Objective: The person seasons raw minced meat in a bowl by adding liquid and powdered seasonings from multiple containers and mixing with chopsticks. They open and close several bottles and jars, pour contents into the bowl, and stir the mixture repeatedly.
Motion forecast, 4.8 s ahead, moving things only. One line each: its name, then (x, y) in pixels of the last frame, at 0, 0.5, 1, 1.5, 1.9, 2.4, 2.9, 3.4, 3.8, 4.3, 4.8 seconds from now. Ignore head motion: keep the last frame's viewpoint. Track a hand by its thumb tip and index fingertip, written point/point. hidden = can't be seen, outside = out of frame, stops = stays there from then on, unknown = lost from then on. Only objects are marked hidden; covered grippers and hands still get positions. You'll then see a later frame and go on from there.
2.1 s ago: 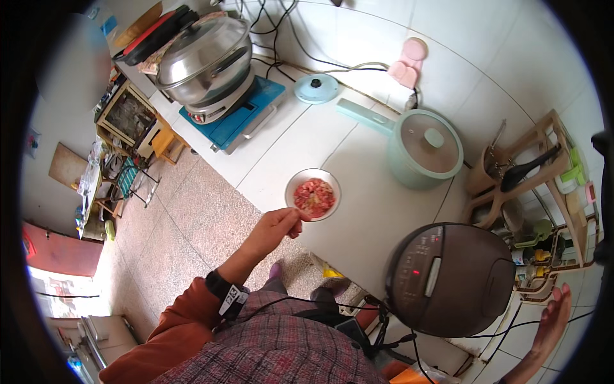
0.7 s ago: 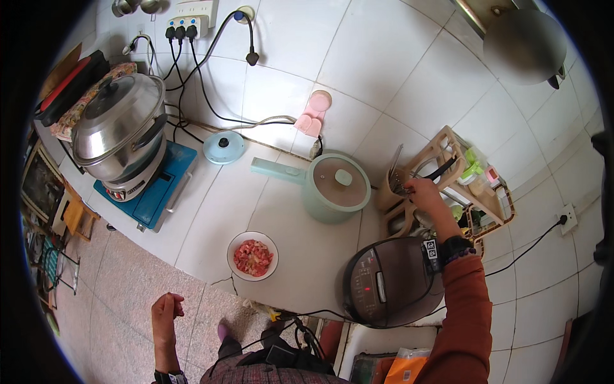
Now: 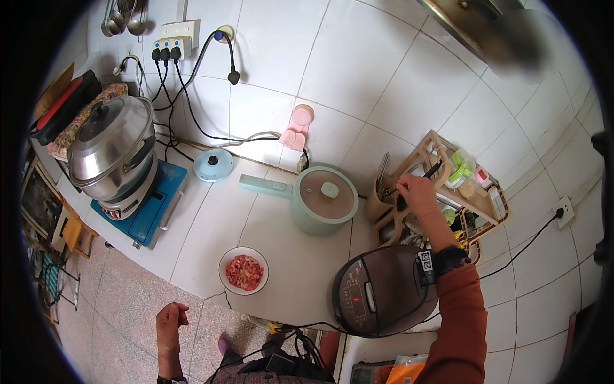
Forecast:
pair of metal chopsticks: hidden (343, 225) (198, 348) (228, 376) (275, 334) (286, 298) (306, 278) (289, 281) stops
dark soy sauce bottle with yellow label and red handle: hidden hidden (168, 253) (168, 253) (168, 253) (168, 253) (168, 253) (168, 253) (170, 245) (171, 256) (145, 325)
left hand: (172, 303)/(185, 312) (222, 312)/(228, 293) (188, 320)/(202, 320) (217, 363)/(219, 359) (199, 352)/(201, 350) (189, 333)/(191, 335) (186, 329)/(189, 330) (164, 320)/(168, 316) (147, 341)/(148, 339) (140, 342)/(141, 340) (135, 325)/(135, 308)
right hand: (397, 186)/(403, 186) (423, 241)/(425, 251) (212, 349)/(215, 326) (234, 369)/(233, 369) (299, 336)/(295, 327) (301, 292)/(300, 291) (316, 272)/(314, 268) (206, 310)/(209, 312) (179, 248)/(188, 241) (180, 259)/(182, 255) (166, 339)/(171, 338)

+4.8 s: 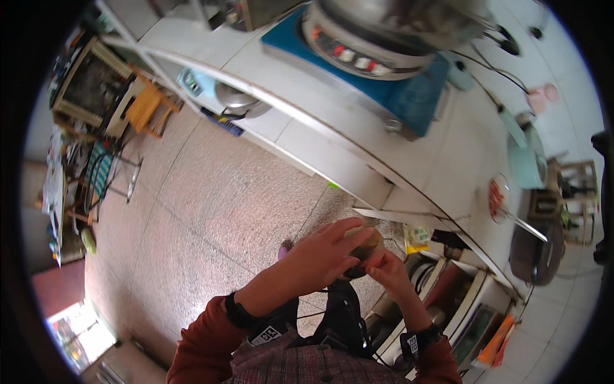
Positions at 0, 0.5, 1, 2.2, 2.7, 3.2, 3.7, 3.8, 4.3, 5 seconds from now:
dark soy sauce bottle with yellow label and red handle: (359, 255) (428, 297) (469, 295) (493, 285) (506, 300) (504, 311) (512, 281) (510, 276) (501, 256) (466, 266)
small golden bottle cap: hidden hidden hidden hidden (508, 287) (526, 304) (525, 260) (524, 252) (517, 230) (475, 247)
left hand: (351, 259)/(369, 233) (431, 294)/(452, 279) (472, 283)/(488, 271) (495, 288)/(508, 272) (525, 284)/(537, 282) (517, 310)/(527, 294) (516, 265)/(530, 247) (515, 259)/(529, 239) (506, 244)/(528, 218) (469, 263)/(485, 236)
right hand: (367, 269)/(368, 265) (420, 307)/(423, 299) (459, 309)/(461, 304) (484, 303)/(482, 299) (524, 289)/(496, 282) (515, 288)/(491, 291) (507, 288)/(497, 290) (502, 285)/(496, 285) (489, 276)/(484, 274) (440, 288)/(448, 286)

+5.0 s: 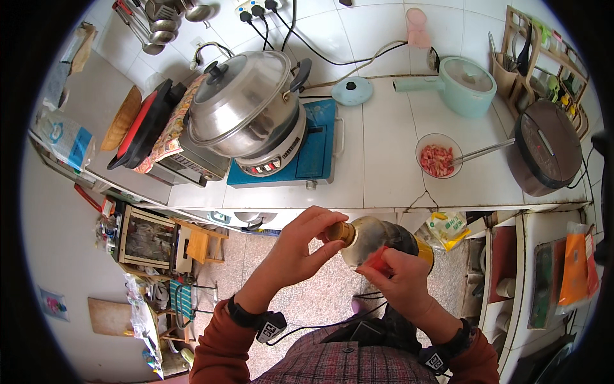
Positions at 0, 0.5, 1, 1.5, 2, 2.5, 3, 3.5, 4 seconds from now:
dark soy sauce bottle with yellow label and red handle: (386, 243) (377, 254) (393, 257) (425, 260) (431, 261) (360, 286) (273, 319) (239, 314) (218, 301)
small golden bottle cap: (336, 231) (361, 238) (389, 235) (416, 231) (399, 239) (370, 251) (235, 309) (200, 297) (185, 281)
left hand: (340, 244)/(345, 219) (352, 249)/(368, 221) (374, 247)/(366, 241) (424, 238)/(417, 221) (449, 222)/(439, 218) (347, 257)/(371, 232) (236, 318)/(225, 295) (204, 309)/(196, 295) (192, 293)/(179, 273)
right hand: (361, 270)/(378, 266) (376, 268)/(391, 267) (387, 273)/(401, 268) (434, 244)/(433, 255) (457, 225)/(454, 247) (392, 204)/(371, 205) (276, 235)/(273, 251) (229, 241)/(230, 257) (210, 247)/(228, 268)

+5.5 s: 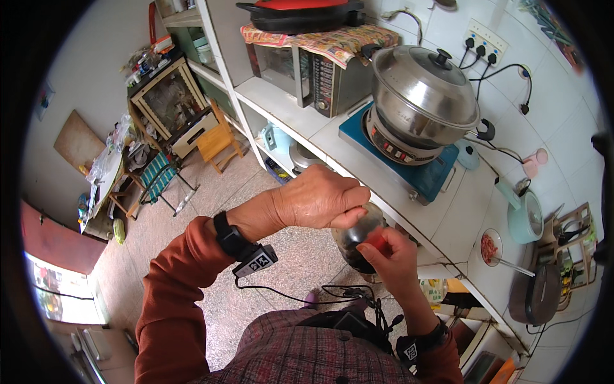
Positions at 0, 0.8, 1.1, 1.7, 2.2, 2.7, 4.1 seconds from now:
dark soy sauce bottle with yellow label and red handle: (360, 237) (391, 246) (402, 250) (436, 274) (486, 295) (491, 294) (492, 286)
small golden bottle cap: hidden (379, 219) (403, 227) (445, 241) (461, 249) (455, 249) (460, 244)
left hand: (358, 212)/(350, 202) (383, 226)/(379, 210) (398, 224)/(390, 211) (450, 244)/(449, 233) (462, 252)/(461, 251) (457, 250)/(455, 251) (463, 247)/(462, 246)
right hand: (361, 247)/(369, 245) (380, 256)/(390, 258) (390, 259)/(402, 259) (429, 278)/(431, 281) (494, 299)/(487, 303) (503, 290)/(496, 298) (502, 280)/(495, 290)

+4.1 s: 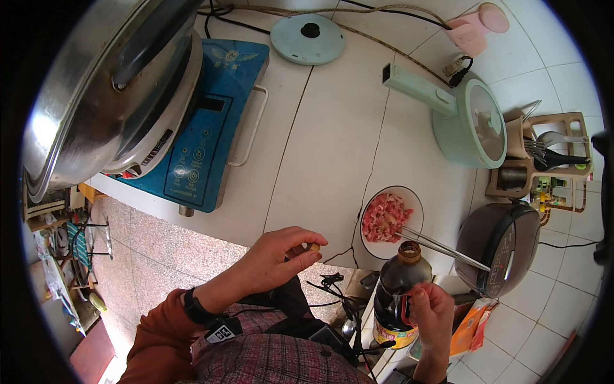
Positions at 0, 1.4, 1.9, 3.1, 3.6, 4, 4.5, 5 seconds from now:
dark soy sauce bottle with yellow label and red handle: (400, 296) hidden (403, 295) (403, 295) (399, 305) (370, 318) (293, 342) (204, 365)
small golden bottle cap: (314, 248) (314, 247) (317, 236) (323, 241) (387, 306) (359, 331) (237, 352) hidden
left hand: (318, 257)/(322, 244) (318, 254)/(324, 242) (319, 241)/(326, 231) (326, 249)/(333, 235) (389, 323)/(406, 287) (359, 340)/(381, 308) (246, 362)/(249, 344) (187, 371)/(177, 363)

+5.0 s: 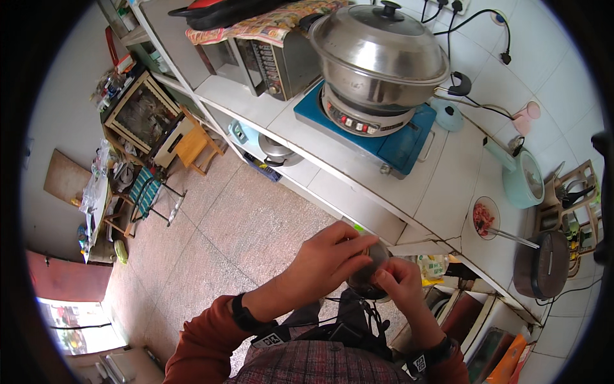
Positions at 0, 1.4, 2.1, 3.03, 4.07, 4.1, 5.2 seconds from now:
pair of metal chopsticks: (512, 237) (512, 237) (512, 237) (514, 237) (519, 223) (519, 222) (510, 225)
dark soy sauce bottle with yellow label and red handle: (369, 271) (357, 186) hidden hidden hidden hidden hidden
left hand: (364, 262)/(376, 239) (287, 276)/(288, 271) (304, 262)/(309, 263) (454, 215)/(452, 219) (466, 217)/(465, 209) stops
right hand: (373, 273)/(380, 281) (374, 186)/(375, 184) (363, 209)/(367, 209) (503, 233)/(500, 230) (503, 225)/(499, 222) stops

